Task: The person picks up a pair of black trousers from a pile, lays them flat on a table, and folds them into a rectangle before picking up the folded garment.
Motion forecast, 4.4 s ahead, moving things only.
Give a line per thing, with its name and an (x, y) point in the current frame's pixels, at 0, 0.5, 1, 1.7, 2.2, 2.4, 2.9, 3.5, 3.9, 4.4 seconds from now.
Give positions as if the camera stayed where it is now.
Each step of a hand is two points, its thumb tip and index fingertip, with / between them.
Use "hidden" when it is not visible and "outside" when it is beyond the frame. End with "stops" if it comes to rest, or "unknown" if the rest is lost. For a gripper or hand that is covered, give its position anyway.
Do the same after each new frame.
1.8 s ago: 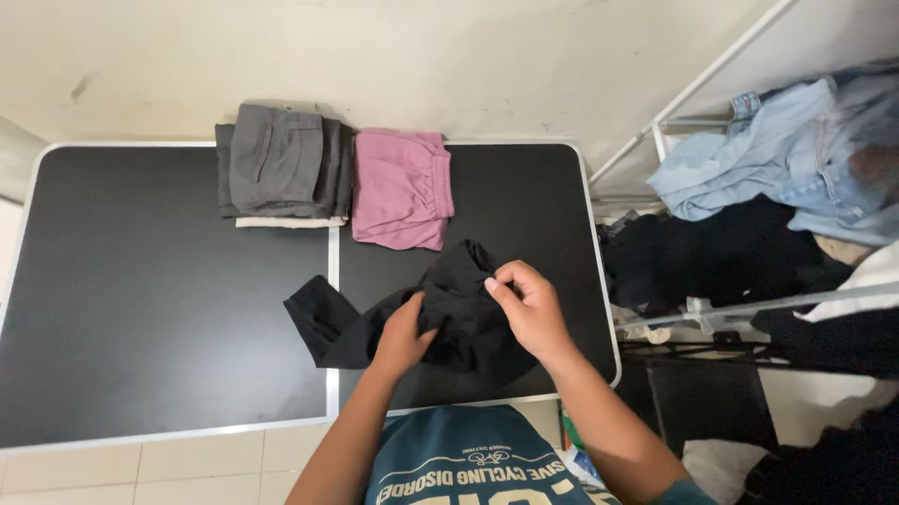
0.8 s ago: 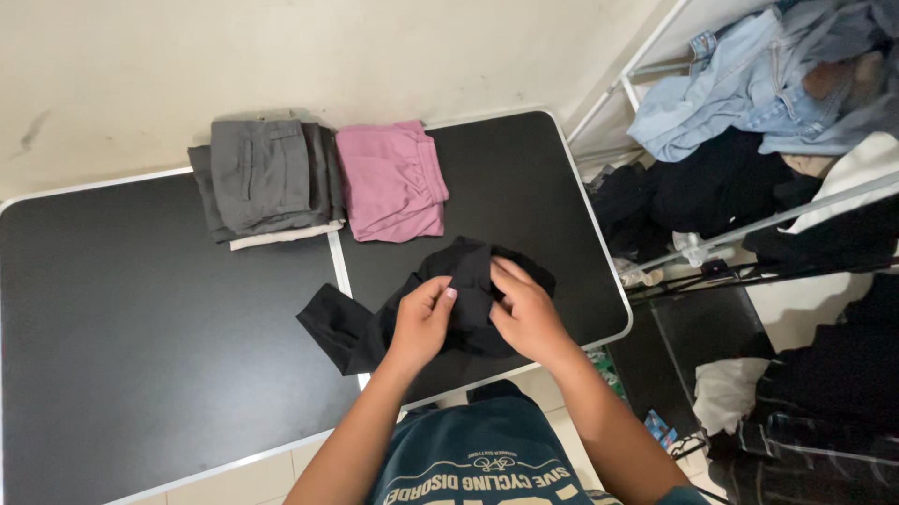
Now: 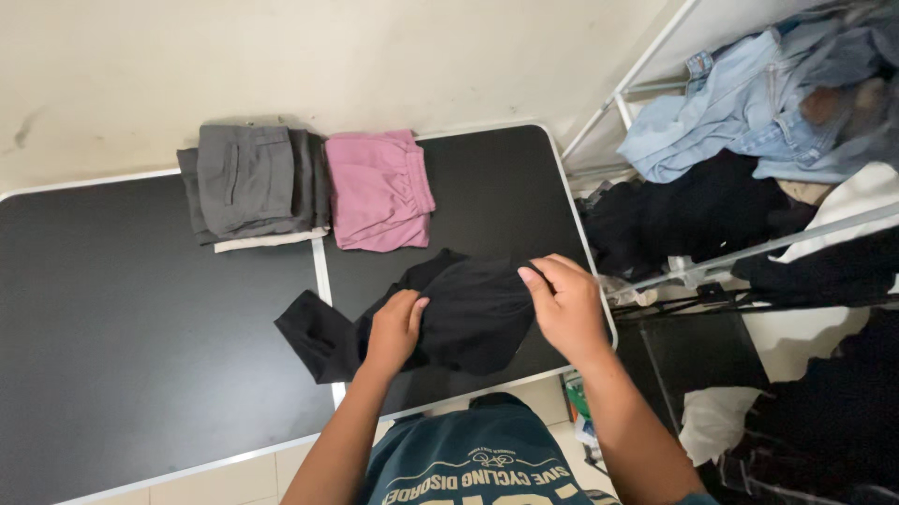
black trousers: (442, 316) (484, 313) (429, 317) (426, 311) (438, 311) (390, 313) (411, 295) (424, 288) (413, 303) (470, 296)
left hand: (427, 300)/(419, 297) (484, 271)/(478, 265) (469, 274)/(476, 273) (505, 325)/(477, 284) (434, 329)/(411, 297) (464, 316)/(451, 302) (430, 332)/(419, 326) (437, 333)/(426, 333) (491, 339)/(467, 305) (477, 320)/(455, 273)
right hand: (521, 274)/(527, 271) (521, 272)/(528, 266) (544, 274)/(543, 272) (502, 280)/(501, 270) (509, 248)/(509, 250) (484, 266)/(493, 267) (468, 266)/(466, 260) (454, 303)/(450, 294) (483, 314)/(479, 296) (551, 247)/(561, 236)

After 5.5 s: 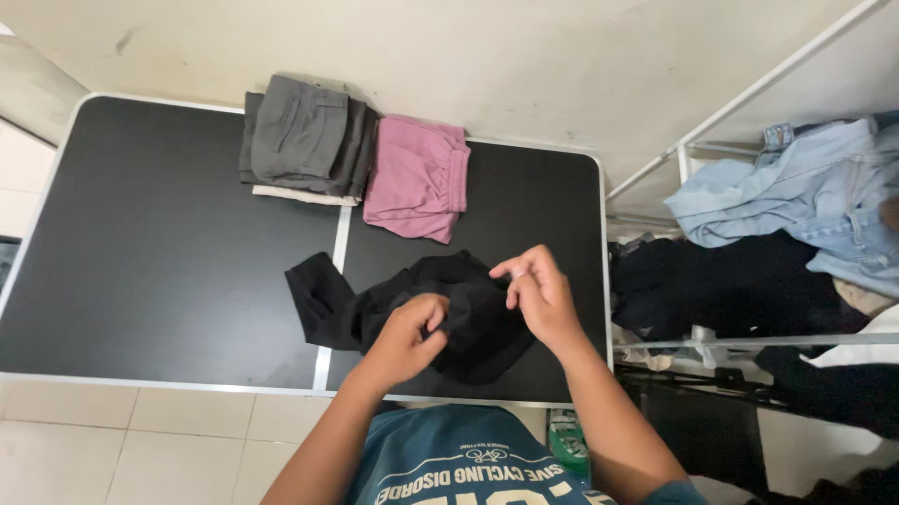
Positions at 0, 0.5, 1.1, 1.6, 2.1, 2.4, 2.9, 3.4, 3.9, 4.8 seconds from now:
black trousers: (442, 311) (402, 301) (366, 303) (380, 309) (413, 301) (414, 290) (435, 326) (421, 294) (432, 282) (392, 270)
left hand: (440, 337)/(426, 325) (371, 270)/(358, 268) (144, 248)/(100, 239) (327, 304)/(311, 264) (336, 321)/(338, 300) (345, 304)/(320, 286) (359, 325)/(368, 314) (401, 336)/(394, 300) (254, 278)/(257, 285) (296, 287)/(284, 271)
right hand: (523, 266)/(524, 270) (435, 317)/(440, 286) (503, 349)/(530, 334) (501, 307)/(529, 280) (555, 264)/(567, 263) (526, 297)/(550, 287) (590, 290)/(578, 288) (504, 315)/(524, 295) (594, 276)/(585, 278) (562, 310)/(570, 292)

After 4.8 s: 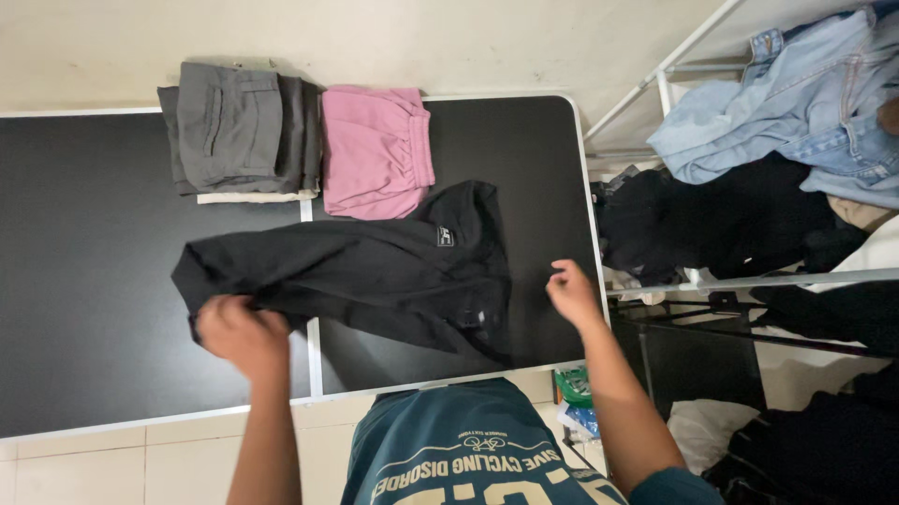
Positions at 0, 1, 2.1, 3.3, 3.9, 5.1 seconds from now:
left hand: (264, 313)/(246, 300) (407, 324)/(403, 303) (430, 308)/(431, 298) (420, 309)/(418, 305) (497, 325)/(486, 303) (461, 312)/(461, 304)
right hand: (550, 279)/(555, 259) (522, 276)/(532, 265) (444, 313)/(454, 312) (508, 293)/(511, 294) (496, 303)/(495, 308) (480, 286)/(480, 299)

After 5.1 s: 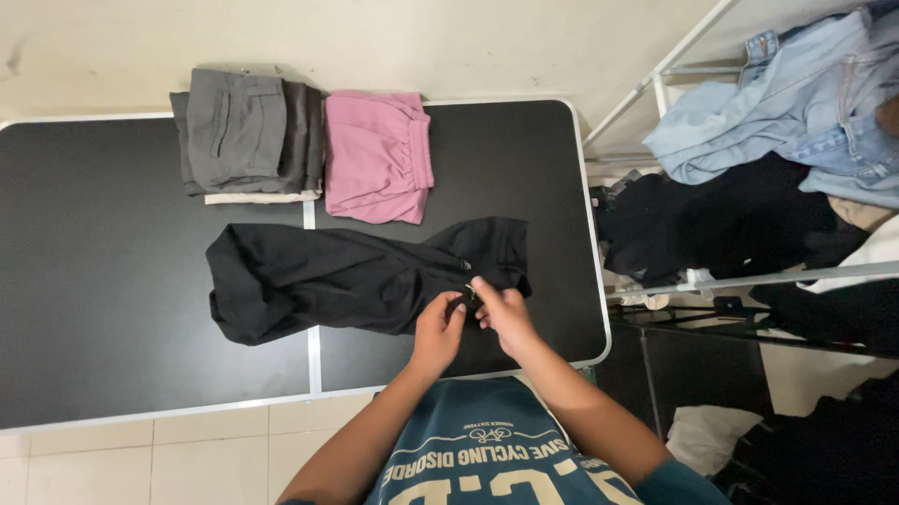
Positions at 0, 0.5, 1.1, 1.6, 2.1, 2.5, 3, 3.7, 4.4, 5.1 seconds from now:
black trousers: (377, 281) (373, 280) (373, 275) (374, 278) (373, 277) (366, 277) (368, 282) (387, 287) (397, 306) (409, 306)
left hand: (464, 308)/(463, 300) (460, 312)/(461, 291) (470, 292)/(460, 280) (465, 289)/(448, 284) (462, 296)/(449, 268) (468, 295)/(459, 268) (476, 297)/(467, 274) (490, 328)/(488, 314) (443, 364)/(434, 351) (322, 321)/(289, 314)
right hand: (482, 283)/(482, 296) (493, 290)/(494, 282) (486, 285)/(496, 281) (480, 291)/(490, 290) (479, 286)/(489, 288) (478, 291)/(477, 289) (489, 294)/(489, 290) (510, 318)/(506, 314) (505, 273)/(506, 271) (552, 239)/(552, 243)

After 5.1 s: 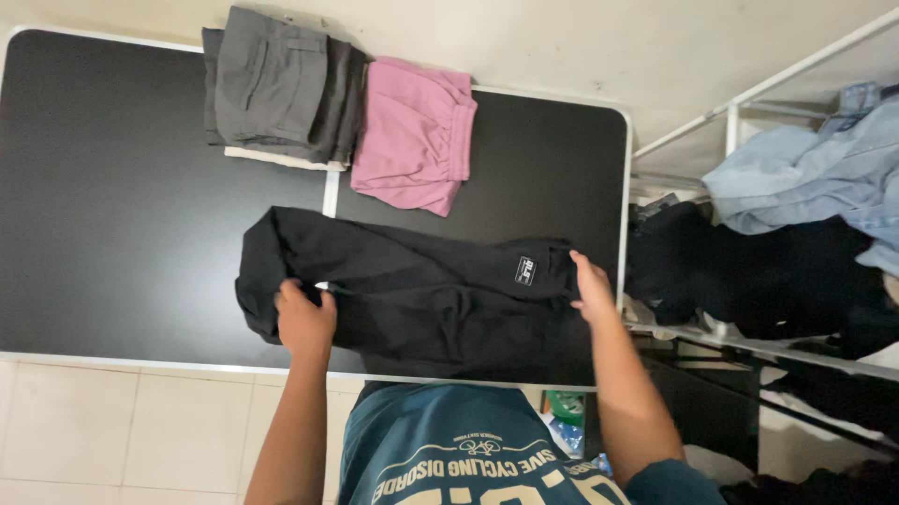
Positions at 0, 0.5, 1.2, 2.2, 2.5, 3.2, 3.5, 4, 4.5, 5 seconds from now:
black trousers: (421, 297) (426, 269) (424, 262) (431, 284) (462, 296) (473, 302) (473, 306) (482, 274) (456, 263) (419, 290)
left hand: (332, 297)/(301, 283) (226, 254)/(218, 241) (343, 310)/(339, 311) (518, 271)/(524, 242) (481, 225)/(474, 226) (522, 233)/(515, 212) (532, 237)/(500, 233) (562, 197)/(569, 151) (456, 351)/(438, 320) (330, 288)/(319, 286)
right hand: (580, 257)/(578, 261) (599, 256)/(605, 238) (594, 284)/(601, 291) (529, 326)/(537, 302) (622, 336)/(621, 342) (607, 321)/(613, 327) (614, 322)/(622, 317) (618, 318)/(622, 324) (617, 319)/(620, 324) (565, 358)/(568, 358)

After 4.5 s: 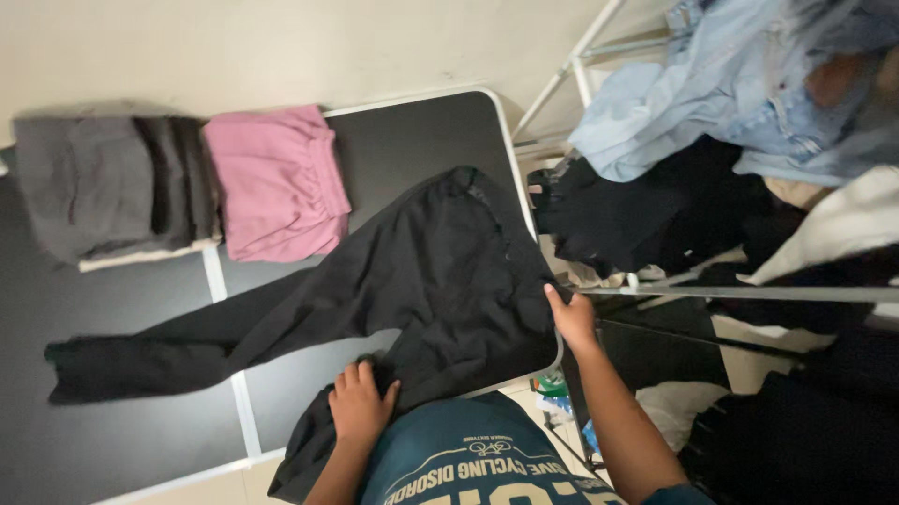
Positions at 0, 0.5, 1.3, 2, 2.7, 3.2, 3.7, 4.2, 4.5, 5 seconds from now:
black trousers: (372, 295) (342, 336) (351, 335) (345, 319) (341, 327) (340, 319) (330, 321) (350, 321) (357, 314) (348, 323)
left hand: (395, 384)/(367, 360) (240, 372)/(229, 373) (208, 455)/(183, 445) (177, 369)/(186, 385) (142, 360)/(146, 324) (72, 383)/(61, 380) (115, 346)/(77, 337) (266, 399)/(250, 384) (243, 453)/(220, 423) (170, 463)/(144, 454)
right hand: (548, 291)/(554, 295) (510, 346)/(516, 343) (509, 284)/(516, 280) (472, 298)/(477, 271) (454, 252)/(447, 224) (472, 231)/(476, 225) (448, 235)/(449, 224) (504, 311)/(527, 295) (532, 300)/(562, 298) (557, 287)/(551, 290)

